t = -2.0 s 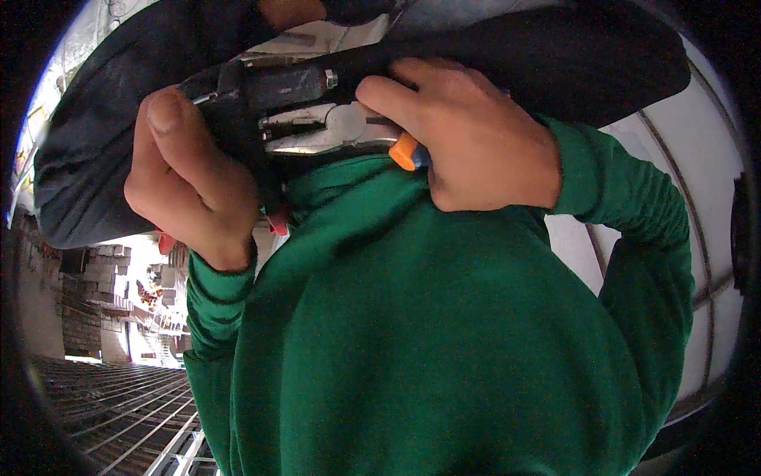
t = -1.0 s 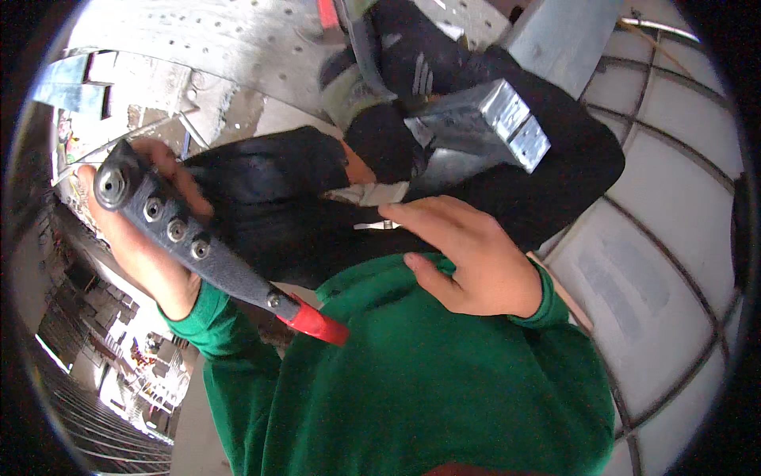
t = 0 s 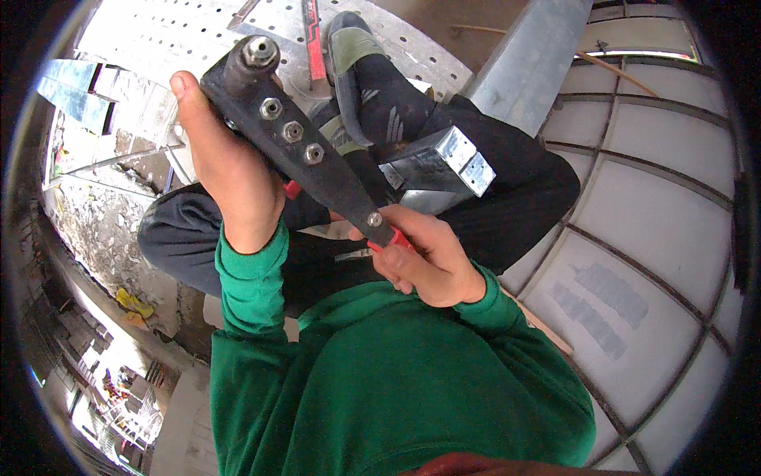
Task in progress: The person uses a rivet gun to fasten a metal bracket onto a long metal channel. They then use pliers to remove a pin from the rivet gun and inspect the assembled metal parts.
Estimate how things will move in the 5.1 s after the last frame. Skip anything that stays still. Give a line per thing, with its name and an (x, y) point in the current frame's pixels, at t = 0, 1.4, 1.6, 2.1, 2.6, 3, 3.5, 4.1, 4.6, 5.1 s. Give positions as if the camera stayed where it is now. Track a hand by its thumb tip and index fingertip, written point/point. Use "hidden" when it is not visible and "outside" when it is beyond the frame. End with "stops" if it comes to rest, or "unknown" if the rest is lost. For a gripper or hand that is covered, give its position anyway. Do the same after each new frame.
black rivet gun with red handles: (331, 178) (337, 125) (342, 128) (345, 137) (336, 135) (320, 214) (258, 264) (258, 272) (278, 265) (306, 230)
short metal channel with bracket: (438, 164) (438, 164) (438, 164) (438, 164) (438, 164) (438, 164) (438, 164) (521, 261) (499, 149) (500, 128)
left hand: (169, 88)/(251, 74) (316, 147)/(345, 88) (318, 152)/(349, 94) (322, 169)/(347, 99) (261, 143)/(322, 106) (285, 197)/(298, 192) (198, 234)/(229, 207) (199, 253)/(225, 232) (223, 245)/(240, 221) (256, 203)/(262, 183)
right hand: (377, 257)/(358, 236) (401, 194)/(411, 242) (401, 198)/(409, 242) (397, 203)/(404, 246) (380, 200)/(381, 246) (362, 287)/(374, 286) (499, 155)/(554, 104) (575, 281)/(588, 243) (528, 101)/(521, 96) (407, 128)/(410, 107)

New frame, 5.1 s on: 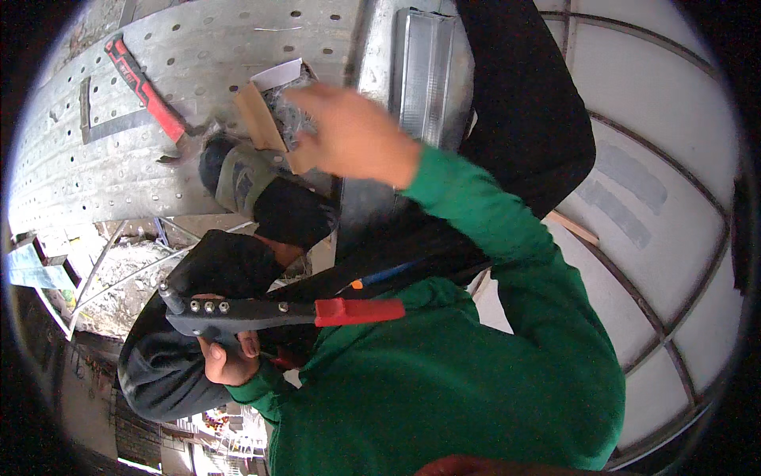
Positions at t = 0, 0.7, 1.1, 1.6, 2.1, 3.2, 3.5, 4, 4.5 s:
black rivet gun with red handles: (262, 315) (264, 312) (260, 312) (278, 300) (285, 324) (268, 166) (299, 187) (332, 242) (367, 172)
small silver rivet: hidden hidden hidden hidden hidden outside (297, 18) (243, 155) hidden
clear plastic bag of rivets: (289, 113) (308, 143) (294, 141) (310, 140) stops
left hand: (206, 344)/(202, 290) (216, 338)/(206, 284) (210, 338)/(202, 287) (227, 309)/(218, 278) (234, 347)/(205, 284) (136, 181)/(184, 135) (174, 183)/(239, 138) (236, 248)/(285, 152) (322, 172)/(311, 116)
right hand: (303, 129)/(293, 100) (339, 111)/(336, 92) (311, 135)/(314, 131) (271, 17)/(274, 13) (269, 21)/(272, 15) outside (301, 1)/outside (228, 144)/(197, 91) outside

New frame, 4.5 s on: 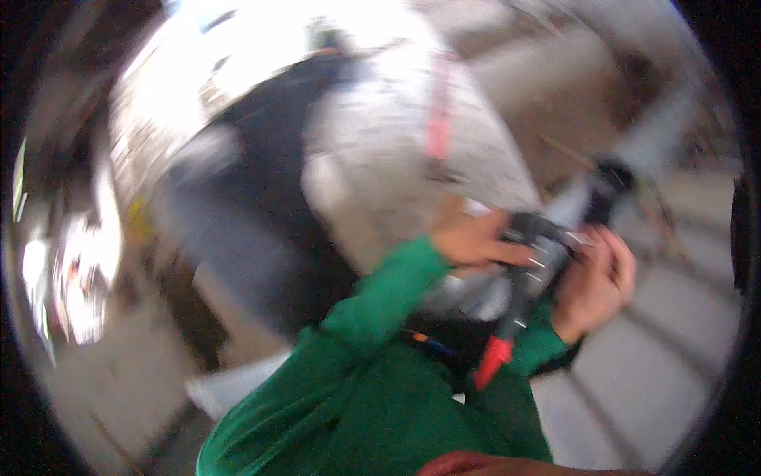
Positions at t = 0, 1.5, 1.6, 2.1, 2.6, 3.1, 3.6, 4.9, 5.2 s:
black rivet gun with red handles: (523, 280) (552, 237) (529, 240) (547, 249) (556, 242) (532, 244) (579, 259) (547, 255) (559, 263)
left hand: (531, 260)/(516, 240) (531, 254)/(554, 221) (514, 247)/(546, 216) (505, 246)/(564, 236) (454, 192)/(522, 211) (498, 225)/(483, 254) (537, 230)/(512, 276) (510, 231)/(535, 260) (460, 165)/(505, 177)
right hand: (593, 235)/(598, 229) (538, 297)/(557, 261) (509, 282)/(539, 250) (540, 290)/(545, 274) (550, 299)/(553, 296) (521, 290)/(530, 272) (584, 307)/(581, 284) (546, 304)/(543, 290) (559, 316)/(553, 302)

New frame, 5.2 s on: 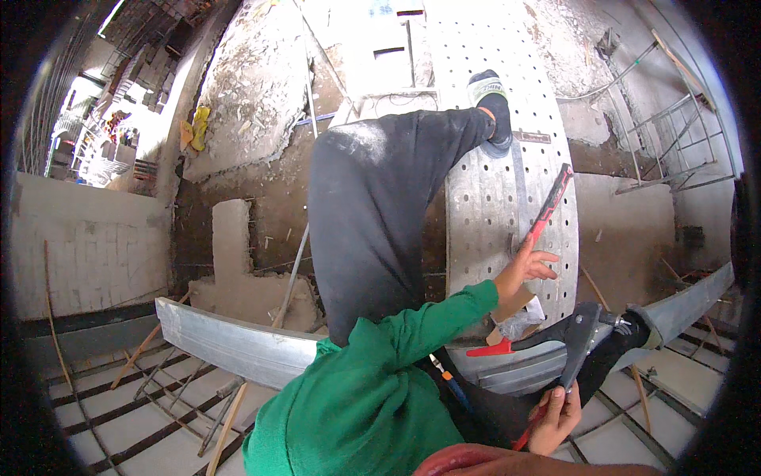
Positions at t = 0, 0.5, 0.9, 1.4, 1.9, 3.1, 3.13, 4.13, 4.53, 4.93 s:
black rivet gun with red handles: (577, 343) (549, 330) (530, 326) (514, 303) (521, 299) (513, 255) (516, 255) (516, 264) stops
pliers with blue and orange handles: (451, 381) (451, 381) (451, 381) (451, 381) (451, 381) (449, 376) (448, 376) (496, 212) (488, 201) (494, 210)
left hand: (529, 237)/(555, 263) (530, 271)/(567, 289) (516, 257)/(570, 294) (482, 247)/(532, 308) (521, 255)/(528, 262) (433, 382)/(452, 363) (433, 382)/(449, 363) (488, 162)/(483, 176) (482, 163)/(474, 174) (477, 188)/(468, 176)
right hand: (562, 384)/(558, 374) (538, 368)/(536, 360) (518, 365)/(531, 348) (496, 335)/(506, 334) (507, 346)/(514, 347) (498, 282)/(508, 282) (498, 283)/(510, 283) (523, 343)/(529, 340) (523, 342)/(527, 339) (516, 338)/(520, 335)

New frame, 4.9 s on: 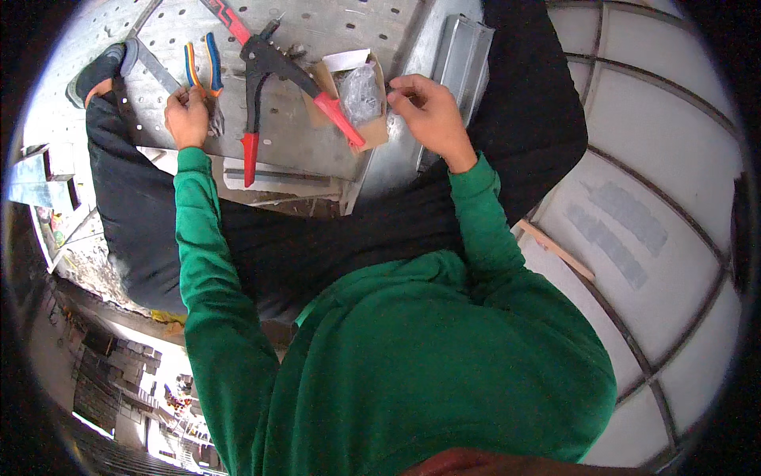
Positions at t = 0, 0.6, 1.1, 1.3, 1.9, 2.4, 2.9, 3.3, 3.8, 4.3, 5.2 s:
short metal channel with bracket: (458, 81) (458, 81) (458, 81) (458, 81) (458, 81) (458, 81) (458, 81) (458, 81) (458, 81) (429, 72) (541, 155)
left hand: (196, 87)/(186, 92) (209, 87)/(199, 85) (155, 109)/(151, 107) (125, 107)/(124, 108) (65, 110)/(70, 99) (32, 154)/(48, 103) (118, 136)/(126, 102) (161, 109)/(166, 89) (456, 32)/(462, 8) (444, 9)/(454, 5) (512, 154)/(512, 109)
right hand: (390, 98)/(391, 88) (387, 97)/(388, 88) (549, 98)/(573, 91) (577, 155)/(587, 154) (427, 214)/(413, 213) (400, 192)/(397, 192) (403, 203)/(404, 199) (414, 217)/(416, 215) (419, 214)/(422, 214) (527, 166)/(525, 162) (546, 222)/(610, 107)

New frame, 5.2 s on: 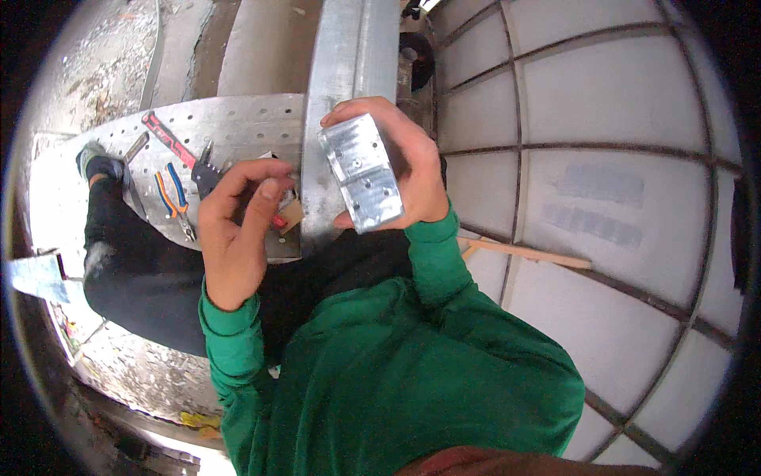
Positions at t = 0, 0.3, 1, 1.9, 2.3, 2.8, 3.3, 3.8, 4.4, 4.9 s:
short metal channel with bracket: (363, 176) (320, 182) (289, 202) (317, 229) (343, 220) (389, 207) (406, 210) (470, 218) (487, 235) (410, 252)
left hand: (274, 189)/(276, 164) (270, 209)/(277, 184) (220, 217)/(258, 187) (270, 195)/(273, 204) (293, 189)/(299, 202) (307, 189)/(319, 189) (342, 196)/(342, 206) (360, 212)/(357, 199) (423, 276)/(415, 251) (390, 275)/(383, 260)
right hand: (337, 219)/(340, 117) (294, 198)/(278, 111) (251, 246)/(246, 144) (300, 246)/(258, 161) (332, 243)/(286, 159) (350, 240)/(309, 167) (384, 252)/(343, 176) (508, 270)/(455, 171) (558, 247)/(534, 166) (501, 200)/(517, 183)

